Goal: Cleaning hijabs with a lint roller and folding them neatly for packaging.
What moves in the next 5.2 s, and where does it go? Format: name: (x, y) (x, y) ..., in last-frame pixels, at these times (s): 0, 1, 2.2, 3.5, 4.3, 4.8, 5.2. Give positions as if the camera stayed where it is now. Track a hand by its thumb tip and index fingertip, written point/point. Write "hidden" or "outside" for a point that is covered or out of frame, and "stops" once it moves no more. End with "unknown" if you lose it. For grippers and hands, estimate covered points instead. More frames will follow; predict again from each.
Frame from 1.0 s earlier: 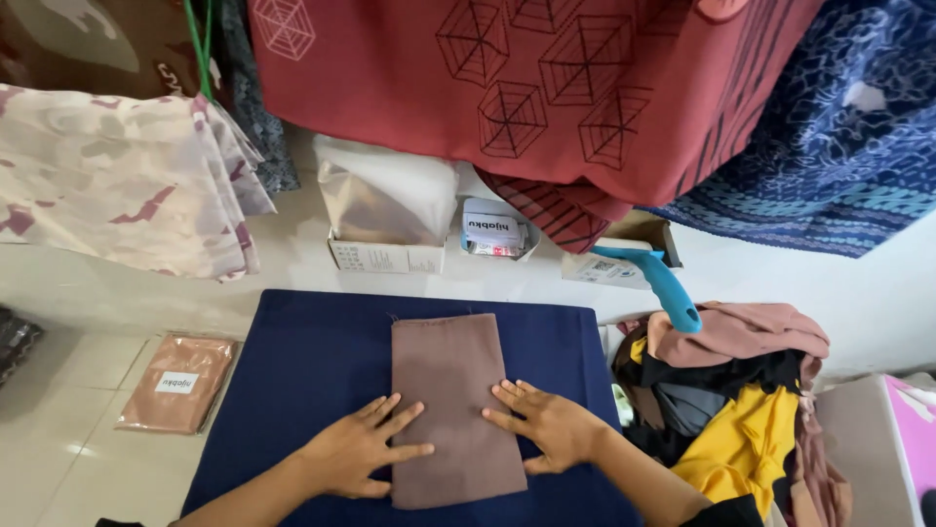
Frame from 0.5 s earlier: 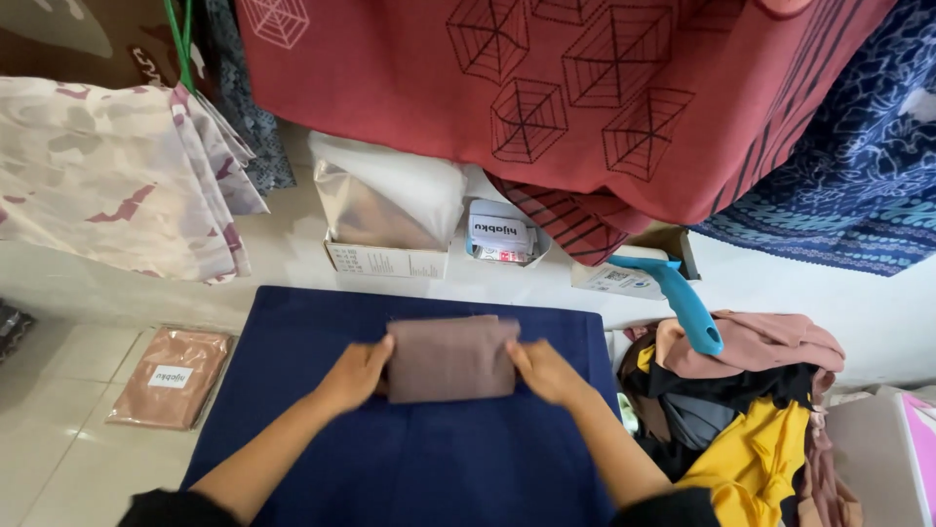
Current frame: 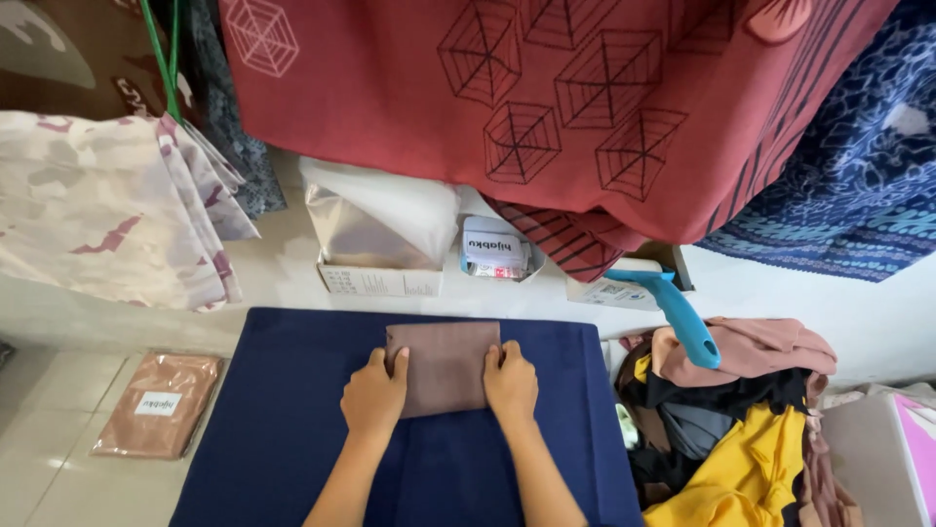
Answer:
mauve-brown hijab: (443, 367) (443, 367) (553, 376) (558, 434) (548, 449) (581, 418) (588, 427)
left hand: (403, 354)/(387, 365) (433, 367)/(415, 336) (506, 386)/(503, 375) (529, 409)/(511, 397) (539, 432)/(532, 423) (463, 348)/(449, 328) (346, 219)/(351, 190)
right hand: (493, 349)/(498, 359) (460, 357)/(470, 325) (596, 393)/(596, 392) (606, 415)/(609, 417) (561, 481)/(540, 453) (593, 461)/(570, 429) (598, 464)/(576, 434)

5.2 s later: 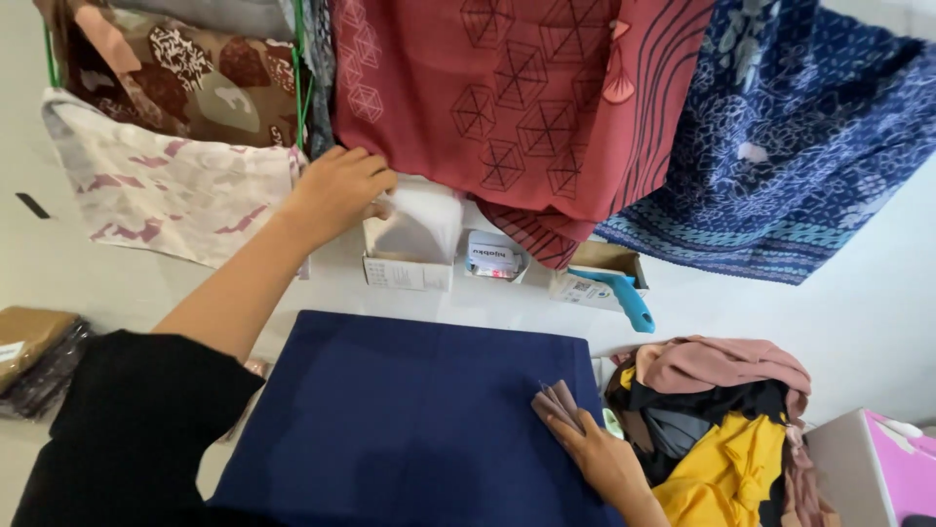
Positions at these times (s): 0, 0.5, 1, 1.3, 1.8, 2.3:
clear plastic bag: (402, 222) (402, 222) (364, 284) (334, 391) (393, 425) (415, 423)
left hand: (379, 209)/(385, 187) (377, 177)/(381, 183) (330, 312)/(336, 313) (375, 435)/(368, 428) (426, 489)/(425, 457) (344, 409)/(338, 404)
right hand: (568, 440)/(550, 413) (566, 447)/(555, 422) (573, 442)/(553, 411) (566, 431)/(548, 405) (559, 431)/(549, 407) (554, 425)/(545, 403)

